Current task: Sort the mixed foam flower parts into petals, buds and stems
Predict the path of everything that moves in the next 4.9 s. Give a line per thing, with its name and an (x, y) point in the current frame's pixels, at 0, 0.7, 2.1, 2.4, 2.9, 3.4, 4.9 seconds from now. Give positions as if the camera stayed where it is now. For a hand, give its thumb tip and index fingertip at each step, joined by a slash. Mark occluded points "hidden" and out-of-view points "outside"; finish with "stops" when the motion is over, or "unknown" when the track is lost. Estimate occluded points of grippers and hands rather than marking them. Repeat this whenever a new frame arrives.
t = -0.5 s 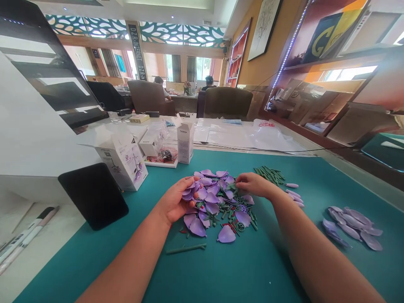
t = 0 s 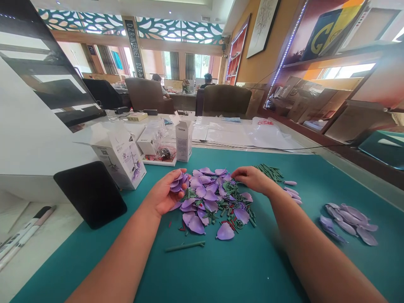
right hand: (237, 178)/(231, 180) (234, 185)/(226, 185) (224, 189)/(217, 192) (218, 185)/(210, 181) (226, 182)/(219, 185) (213, 183)/(207, 183) (202, 182)/(193, 184)

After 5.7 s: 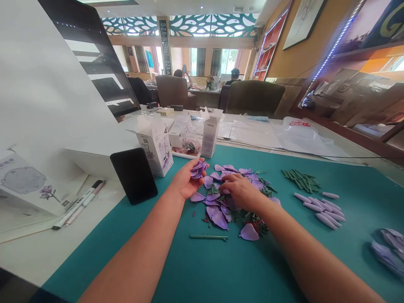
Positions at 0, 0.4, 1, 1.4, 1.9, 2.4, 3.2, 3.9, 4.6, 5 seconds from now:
bunch of purple foam petals: (199, 170) (200, 171) (201, 172) (203, 174) (217, 181) (303, 227) outside outside (392, 273) (400, 280)
left hand: (199, 159)/(203, 160) (200, 160)/(204, 160) (201, 161)/(206, 162) (204, 162)/(207, 164) (213, 161)/(223, 176) (308, 211)/(303, 209) (403, 273)/(399, 250) outside (381, 281)/(365, 246) (399, 283)/(372, 253)
right hand: (231, 193)/(220, 191) (224, 192)/(209, 188) (222, 186)/(220, 186) (216, 185)/(216, 187) (224, 180)/(221, 181) (369, 211)/(353, 208) outside/(375, 235) outside/(392, 240) (372, 280)/(367, 242) (377, 280)/(365, 246)

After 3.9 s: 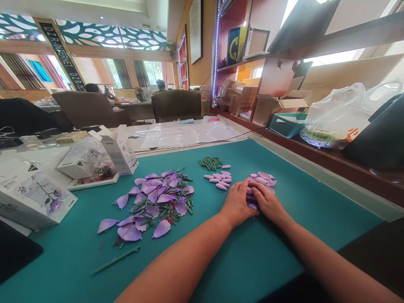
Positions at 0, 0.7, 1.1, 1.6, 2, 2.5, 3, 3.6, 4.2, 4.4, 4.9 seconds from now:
bunch of purple foam petals: (251, 199) (241, 207) (244, 209) (241, 209) (215, 210) stops
pile of mixed petals and green parts: (155, 203) (155, 203) (155, 203) (155, 203) (155, 203) (155, 203) (152, 211) (147, 212) (140, 212) (141, 211) (142, 209)
left hand: (258, 212)/(250, 180) (240, 214)/(235, 196) (244, 210)/(238, 199) (175, 196)/(176, 185) (101, 202)/(111, 200) (103, 228)/(108, 221) (102, 230)/(105, 227) (118, 232)/(121, 232) (106, 246)/(101, 246) (103, 272)/(103, 266) (100, 260)/(100, 257)
right hand: (252, 188)/(246, 185) (239, 216)/(236, 193) (244, 214)/(237, 196) (241, 211)/(235, 194) (183, 186)/(181, 180) (174, 174)/(174, 171) (154, 188)/(155, 184) (171, 197)/(173, 187) (165, 252)/(163, 205) (157, 250)/(155, 206) (157, 189)/(159, 182)

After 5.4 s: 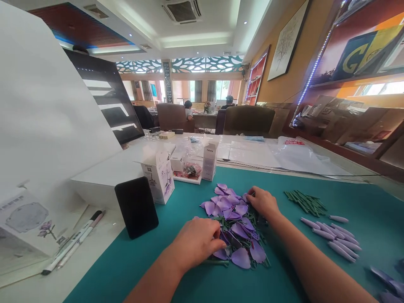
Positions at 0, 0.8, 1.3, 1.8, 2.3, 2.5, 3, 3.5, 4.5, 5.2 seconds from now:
bunch of small lilac foam petals: hidden (220, 211) (213, 216) (206, 213) (206, 211) (207, 216) (205, 216) (204, 216) (211, 223) (217, 222)
pile of mixed petals and green parts: (235, 223) (236, 233) (236, 233) (236, 233) (236, 233) (236, 233) (236, 233) (236, 233) (236, 233) (233, 226)
left hand: (225, 246)/(217, 247) (224, 207)/(220, 210) (217, 212)/(214, 210) (211, 215)/(211, 206) (200, 196)/(215, 202) (205, 200)/(210, 202) (208, 205)/(207, 200) (206, 201)/(206, 201) (216, 203)/(216, 205) (223, 207)/(217, 207)
right hand: (248, 196)/(249, 196) (225, 199)/(220, 202) (219, 191)/(222, 191) (219, 182)/(221, 186) (206, 209)/(205, 212) (209, 204)/(207, 209) (235, 191)/(233, 192) (220, 189)/(216, 185) (215, 208)/(209, 205) (255, 215)/(255, 205)

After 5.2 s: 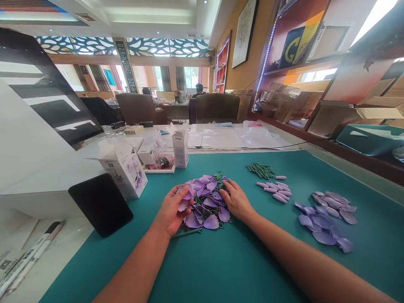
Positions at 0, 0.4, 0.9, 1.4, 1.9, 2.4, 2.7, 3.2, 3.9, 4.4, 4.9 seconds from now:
bunch of small lilac foam petals: (184, 199) (192, 195) (194, 189) (220, 186) hidden hidden hidden (269, 196) (262, 199) stops
pile of mixed petals and green parts: (205, 202) (200, 203) (202, 206) (190, 200) (196, 207) stops
left hand: (190, 187)/(186, 188) (199, 185)/(193, 185) (201, 178)/(195, 179) (228, 179)/(222, 180) (267, 201)/(266, 198) (269, 205)/(264, 199) (276, 210)/(267, 198) (284, 212)/(271, 190) (200, 172)/(197, 189) (197, 180)/(198, 194) (203, 190)/(197, 202)
right hand: (221, 189)/(222, 181) (200, 192)/(201, 183) (210, 173)/(210, 172) (209, 173)/(206, 171) (262, 173)/(254, 176) (261, 173)/(255, 180) (265, 171)/(258, 177) (274, 167)/(264, 169) (223, 213)/(221, 212) (218, 216)/(217, 213) (212, 219)/(211, 215)

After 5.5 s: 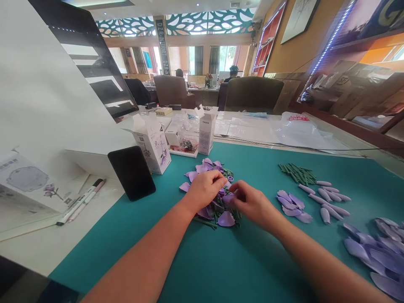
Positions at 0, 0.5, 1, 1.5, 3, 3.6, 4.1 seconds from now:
bunch of broad lilac foam petals: (225, 184) (224, 180) (215, 174) (227, 185) (211, 170) (217, 177) (210, 169)
left hand: (226, 179)/(223, 188) (228, 182)/(220, 185) (221, 178)/(215, 175) (232, 179)/(230, 182) (214, 169)/(212, 166) (225, 179)/(219, 176) (214, 169)/(211, 167)
right hand: (232, 199)/(231, 195) (232, 193)/(234, 194) (228, 216)/(231, 216) (233, 184)/(233, 191) (231, 188)/(230, 187) (226, 177)/(223, 176) (220, 195)/(221, 191)

